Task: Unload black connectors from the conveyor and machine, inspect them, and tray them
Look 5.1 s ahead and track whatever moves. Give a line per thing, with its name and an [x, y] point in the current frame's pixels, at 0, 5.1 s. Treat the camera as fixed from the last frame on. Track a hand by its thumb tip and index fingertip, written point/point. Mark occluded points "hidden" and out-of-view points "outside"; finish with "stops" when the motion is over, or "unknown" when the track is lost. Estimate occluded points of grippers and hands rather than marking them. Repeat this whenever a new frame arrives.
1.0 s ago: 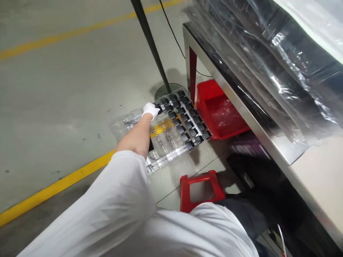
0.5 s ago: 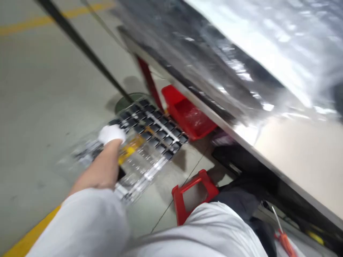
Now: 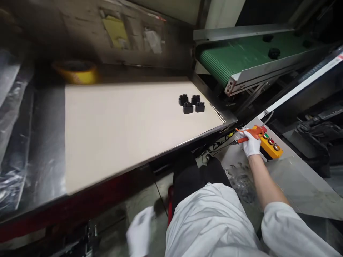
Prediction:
orange air blow gun: [253, 133] [226, 134]
right hand: [243, 131]/[246, 130] [221, 180]/[222, 182]

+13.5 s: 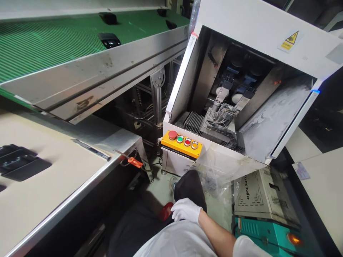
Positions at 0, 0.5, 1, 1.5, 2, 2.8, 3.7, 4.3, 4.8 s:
right hand: [173, 204]/[173, 212] [173, 207]/[173, 212] [172, 208]/[174, 211] [150, 207]/[150, 210] [134, 222]/[143, 221] [140, 201]/[145, 208] [141, 188]/[145, 202] [137, 188]/[142, 192] [126, 199]/[137, 190]

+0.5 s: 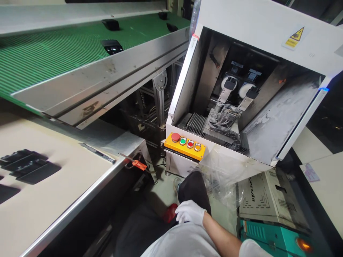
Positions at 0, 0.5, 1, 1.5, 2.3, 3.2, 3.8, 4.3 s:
right hand: [178, 210]/[178, 215] [176, 210]/[179, 214] [155, 209]/[155, 212] [139, 225]/[148, 224] [145, 204]/[149, 211] [145, 192]/[149, 206] [141, 192]/[147, 195] [130, 203]/[141, 194]

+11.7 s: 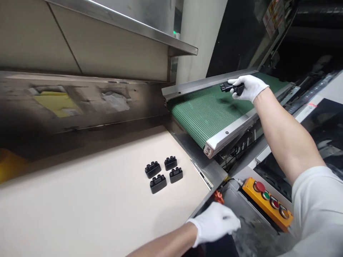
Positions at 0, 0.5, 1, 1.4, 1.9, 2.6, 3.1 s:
black plastic connector: [239, 89] [258, 133] [307, 245] outside outside [253, 234] [266, 234]
black plastic connector: [226, 86] [188, 138] [219, 190] [232, 206] [230, 213] [221, 203] [225, 201]
left hand: [240, 229]/[239, 235] [190, 147]/[200, 143] [252, 235]/[247, 194] outside/[274, 233] outside/[279, 251] [245, 248]/[257, 211] [262, 253]/[257, 202]
right hand: [233, 88]/[230, 83] [213, 167]/[195, 159] [295, 248]/[292, 207] outside/[314, 251] outside [244, 234]/[259, 205] [258, 236]/[266, 210]

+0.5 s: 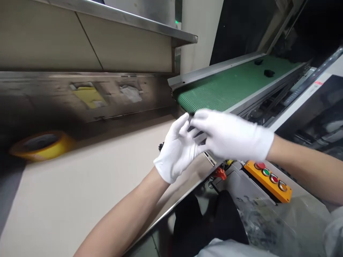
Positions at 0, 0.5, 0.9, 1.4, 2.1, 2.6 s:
black plastic connector: [254, 110] [285, 190] [274, 193] [274, 202] [241, 181] [252, 184]
black plastic connector: [192, 120] [220, 162] [229, 172] [228, 177] [221, 172] [225, 172]
left hand: [190, 116]/[199, 117] [238, 178]/[237, 154] [259, 201]/[252, 173] [264, 208]/[254, 181] [233, 189]/[243, 162] [247, 193]/[247, 162]
right hand: [209, 134]/[196, 128] [275, 192]/[274, 162] [260, 196]/[279, 179] [259, 211]/[276, 188] [234, 183]/[245, 159] [245, 184]/[253, 167]

